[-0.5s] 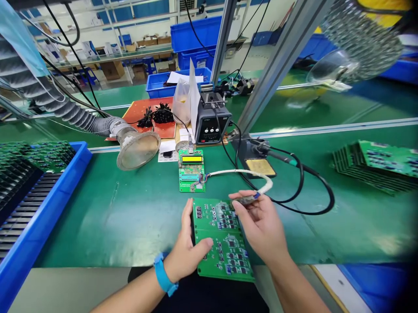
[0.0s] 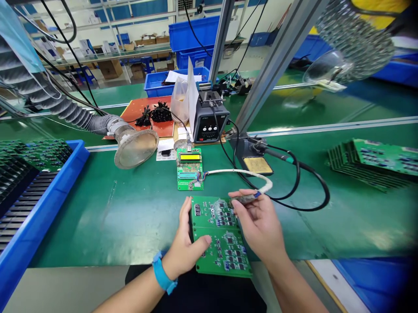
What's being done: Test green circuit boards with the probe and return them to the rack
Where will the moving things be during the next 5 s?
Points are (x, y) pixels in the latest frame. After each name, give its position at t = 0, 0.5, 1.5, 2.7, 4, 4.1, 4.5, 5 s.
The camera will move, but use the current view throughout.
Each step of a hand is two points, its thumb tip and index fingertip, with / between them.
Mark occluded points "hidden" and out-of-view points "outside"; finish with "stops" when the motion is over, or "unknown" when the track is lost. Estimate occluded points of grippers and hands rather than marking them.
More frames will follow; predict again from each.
test probe with white cable: (248, 199) (243, 196) (245, 198) (246, 198) (260, 237) stops
left hand: (210, 234)/(192, 198) (210, 233)/(191, 197) (209, 243)/(236, 267) (226, 290)/(221, 217) (224, 287)/(223, 218) (224, 287)/(222, 218) (225, 284)/(222, 215) (225, 292)/(221, 210)
right hand: (234, 199)/(239, 194) (230, 198)/(235, 192) (233, 200)/(235, 193) (232, 200)/(235, 195) (242, 234)/(243, 231) (243, 235)/(244, 230) (246, 238)/(244, 230) (246, 239)/(245, 231)

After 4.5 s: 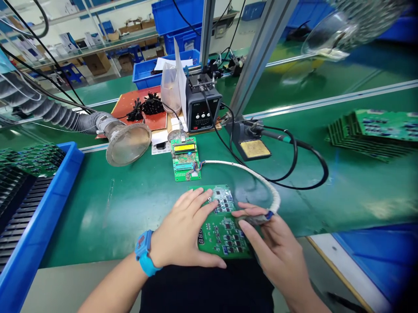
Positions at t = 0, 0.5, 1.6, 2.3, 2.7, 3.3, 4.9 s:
test probe with white cable: (257, 219) (259, 219) (259, 219) (247, 184) (242, 185) (241, 185) hidden
green circuit board: (221, 221) (221, 221) hidden (154, 213) stops
right hand: (243, 222)/(241, 214) (243, 223)/(242, 215) (242, 221)/(244, 214) (234, 186)/(238, 176) (230, 188)/(232, 178) (228, 188)/(231, 180) unknown

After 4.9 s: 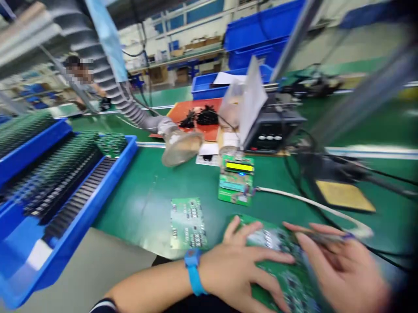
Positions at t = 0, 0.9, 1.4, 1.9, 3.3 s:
test probe with white cable: hidden (367, 288) (357, 307) (356, 310) (361, 309)
green circuit board: (278, 265) (279, 276) (277, 274) (279, 274) (289, 278)
left hand: outside/(283, 303) outside outside outside outside/(282, 236)

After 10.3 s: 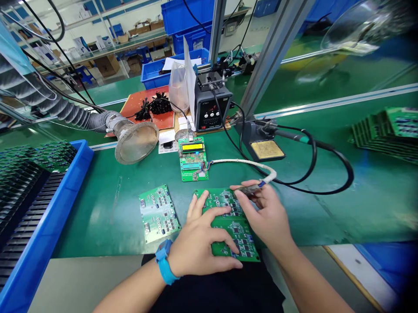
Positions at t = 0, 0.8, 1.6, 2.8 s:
test probe with white cable: (251, 189) (251, 189) (263, 194) (264, 225)
right hand: (237, 190)/(240, 185) (237, 190)/(242, 186) (246, 195)/(251, 190) (249, 227)/(249, 220)

